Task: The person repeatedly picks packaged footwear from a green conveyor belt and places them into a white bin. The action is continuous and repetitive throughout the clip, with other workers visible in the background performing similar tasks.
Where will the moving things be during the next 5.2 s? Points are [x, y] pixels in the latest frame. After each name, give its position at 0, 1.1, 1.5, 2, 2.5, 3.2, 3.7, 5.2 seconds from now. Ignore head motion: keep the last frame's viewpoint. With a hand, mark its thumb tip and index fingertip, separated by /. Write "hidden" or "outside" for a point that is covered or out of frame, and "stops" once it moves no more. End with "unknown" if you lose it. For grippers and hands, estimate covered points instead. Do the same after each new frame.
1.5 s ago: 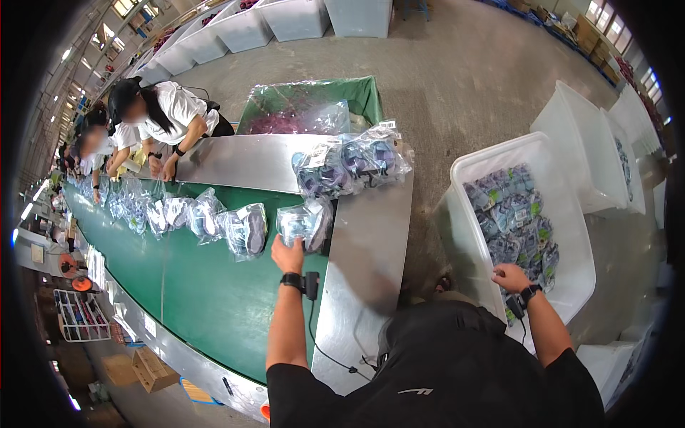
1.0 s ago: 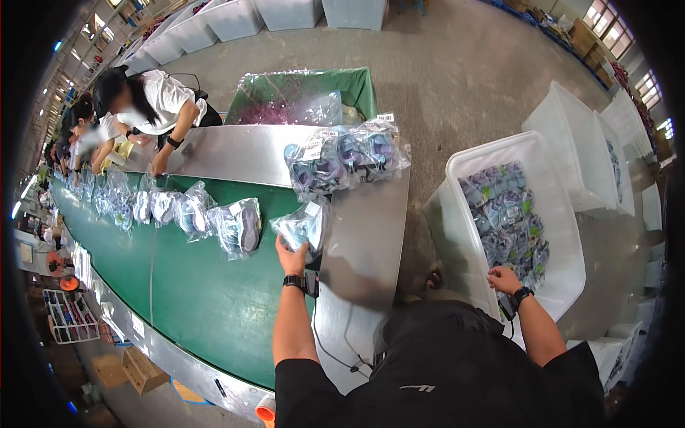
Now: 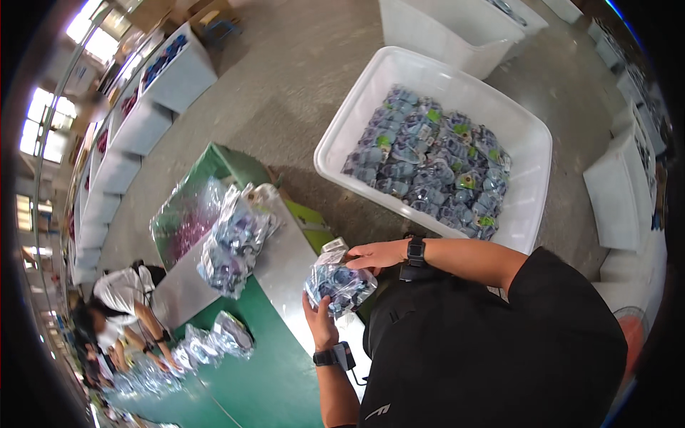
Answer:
bagged pair of blue shoes: [340, 284] [476, 175] [484, 154] stops
bagged pair of blue shoes: [232, 335] [232, 335] [232, 335] [232, 335] [253, 323] [270, 317] [303, 315] [450, 223]
left hand: [327, 299]/[309, 288] [359, 312]/[353, 310] [351, 319]/[345, 317] [334, 328]/[328, 328] [267, 338]/[260, 343] [272, 324]/[270, 336] [305, 340]/[301, 337] [410, 250]/[404, 240]
right hand: [350, 265]/[348, 261] [506, 175]/[498, 177] [481, 187]/[477, 195] [496, 207]/[496, 213] [469, 201]/[475, 207] [452, 196]/[453, 199] [454, 205]/[455, 206] [472, 212]/[462, 217]

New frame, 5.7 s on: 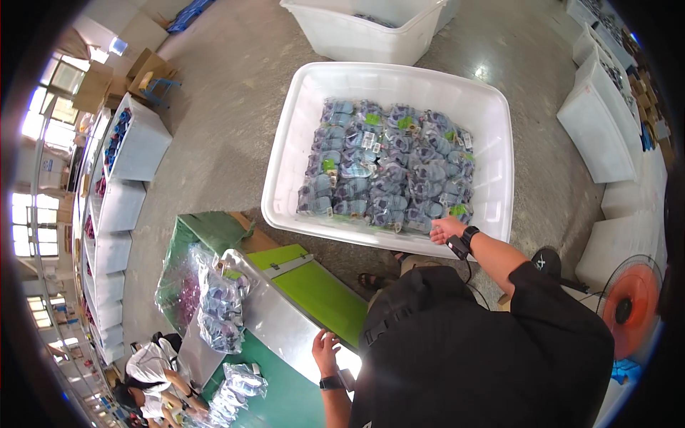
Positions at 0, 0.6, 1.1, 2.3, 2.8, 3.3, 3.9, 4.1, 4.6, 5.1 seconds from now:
bagged pair of blue shoes: [244, 380] [244, 380] [253, 367] [292, 353] [299, 330] [337, 298] [373, 269] [408, 235] [433, 210] [429, 217]
left hand: [329, 334]/[325, 330] [314, 353]/[310, 353] [262, 374]/[255, 380] [299, 370]/[292, 376] [297, 363]/[274, 344] [324, 336]/[306, 304] [358, 294]/[339, 274] [352, 298]/[345, 288] [335, 327]/[331, 320] [332, 340]/[328, 335]
right hand: [431, 220]/[433, 226] [443, 216]/[444, 218] [432, 238]/[434, 238] [396, 250]/[401, 249] [379, 261]/[378, 257] [373, 284]/[364, 274] [387, 255]/[379, 244] [422, 224]/[413, 221] [439, 232]/[441, 238] [459, 216]/[458, 222]

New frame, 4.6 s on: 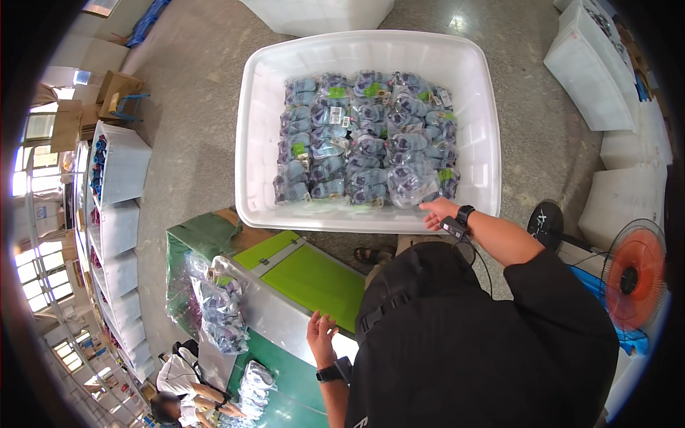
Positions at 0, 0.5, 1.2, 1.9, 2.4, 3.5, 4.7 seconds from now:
bagged pair of blue shoes: [258, 377] [258, 377] [258, 377] [263, 364] [275, 370] [280, 346] [441, 180]
left hand: [322, 319]/[319, 312] [324, 330]/[321, 324] [312, 340]/[310, 338] [268, 367]/[260, 376] [288, 372]/[294, 377] [287, 350]/[282, 358] [314, 301]/[311, 293]
right hand: [421, 206]/[425, 211] [441, 186]/[442, 191] [434, 189]/[437, 194] [399, 219]/[401, 216] [398, 219]/[402, 215] [394, 221]/[397, 220] [454, 186]/[448, 193]

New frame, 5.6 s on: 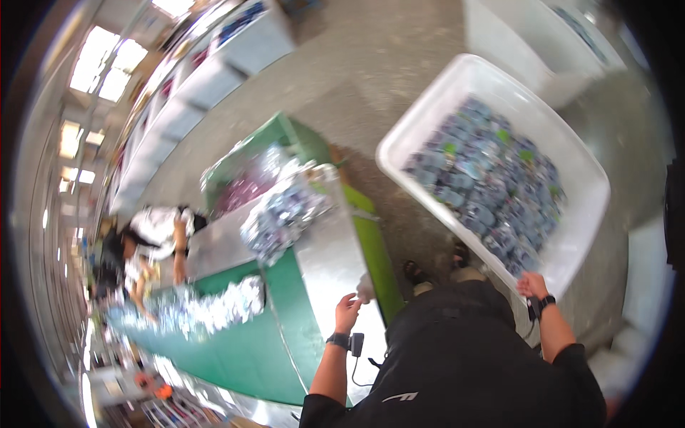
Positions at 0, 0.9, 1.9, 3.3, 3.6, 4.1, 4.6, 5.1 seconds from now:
bagged pair of blue shoes: [248, 296] [262, 293] [302, 295] [549, 245] [542, 254] stops
bagged pair of blue shoes: hidden [242, 306] [242, 306] [242, 306] [242, 306] [242, 306] [242, 306] [264, 302]
left hand: [360, 300]/[355, 295] [253, 300]/[248, 304] [312, 304]/[293, 305] [384, 286]/[378, 278] [378, 297]/[373, 289] [355, 302]/[349, 296] [285, 310]/[277, 310] [260, 309]/[252, 314]
right hand: [525, 272]/[523, 275] [502, 263]/[503, 262] [482, 265]/[483, 263] [543, 258]/[535, 262] [524, 265]/[519, 270] [528, 263]/[526, 268] [509, 247]/[509, 249] [503, 256]/[504, 258]

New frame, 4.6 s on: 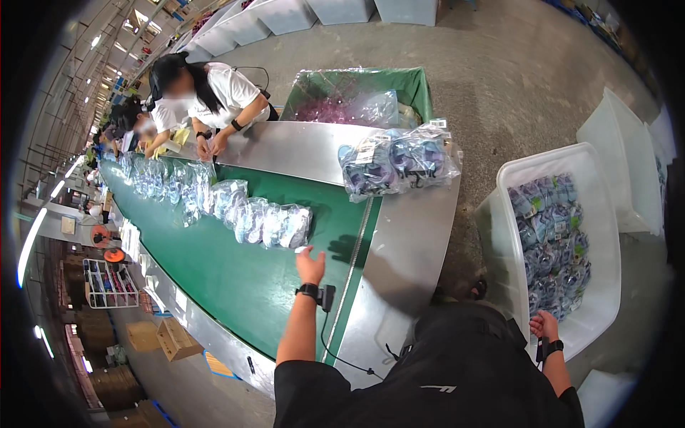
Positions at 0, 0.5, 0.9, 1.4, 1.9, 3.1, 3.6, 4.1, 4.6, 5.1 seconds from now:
bagged pair of blue shoes: [291, 227] [297, 231] [329, 242] [361, 255] [457, 258] [570, 308] stops
bagged pair of blue shoes: [253, 221] [253, 221] [253, 221] [253, 221] [253, 221] [253, 221] [253, 221] [253, 221] [285, 229] [303, 241]
left hand: [322, 253]/[311, 248] [285, 235]/[271, 235] [328, 262]/[308, 255] [361, 267]/[340, 259] [468, 269]/[463, 240] [450, 290]/[444, 282] [422, 294]/[416, 285] [385, 284]/[377, 278] [307, 247]/[293, 241] [337, 255]/[309, 249]
right hand: [542, 311]/[540, 312] [542, 315]/[539, 317] [535, 308]/[532, 310] [529, 303]/[526, 303] [530, 281]/[521, 274] [563, 317]/[552, 320] [550, 316]/[544, 320] [547, 307]/[543, 310] [546, 289]/[544, 290] [544, 290]/[542, 292]

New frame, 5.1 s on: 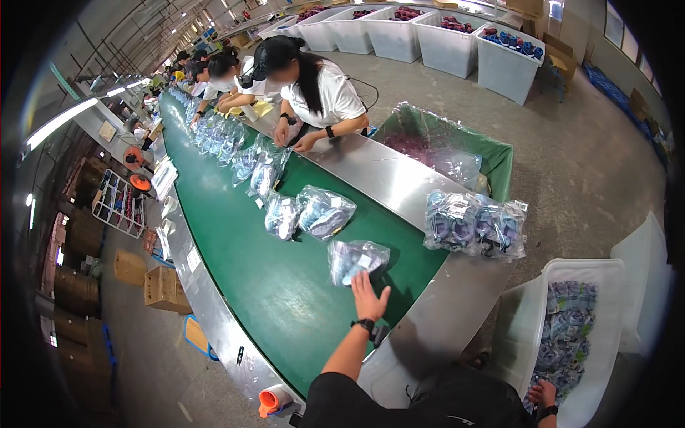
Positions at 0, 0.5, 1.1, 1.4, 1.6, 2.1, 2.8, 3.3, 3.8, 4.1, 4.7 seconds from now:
bagged pair of blue shoes: [356, 262] [369, 295] [382, 284] [460, 300] [493, 329] [515, 356] [566, 399] [566, 399] [566, 399] [566, 399] hidden
left hand: [387, 289]/[363, 273] [352, 300]/[357, 301] [373, 290]/[383, 289] [455, 302]/[461, 302] [500, 332]/[504, 325] [518, 351]/[513, 339] [476, 358]/[472, 348] [455, 354]/[451, 348] [429, 351]/[425, 351] [419, 342]/[415, 344] [391, 301]/[386, 297]
right hand: [543, 381]/[541, 382] [542, 374]/[540, 375] [538, 371]/[533, 372] [544, 357]/[537, 352] [543, 356]/[535, 346] [555, 368]/[548, 368] [554, 415]/[546, 412] [537, 406]/[529, 407] [532, 402]/[525, 403] [528, 399]/[521, 400] [528, 404]/[522, 410]

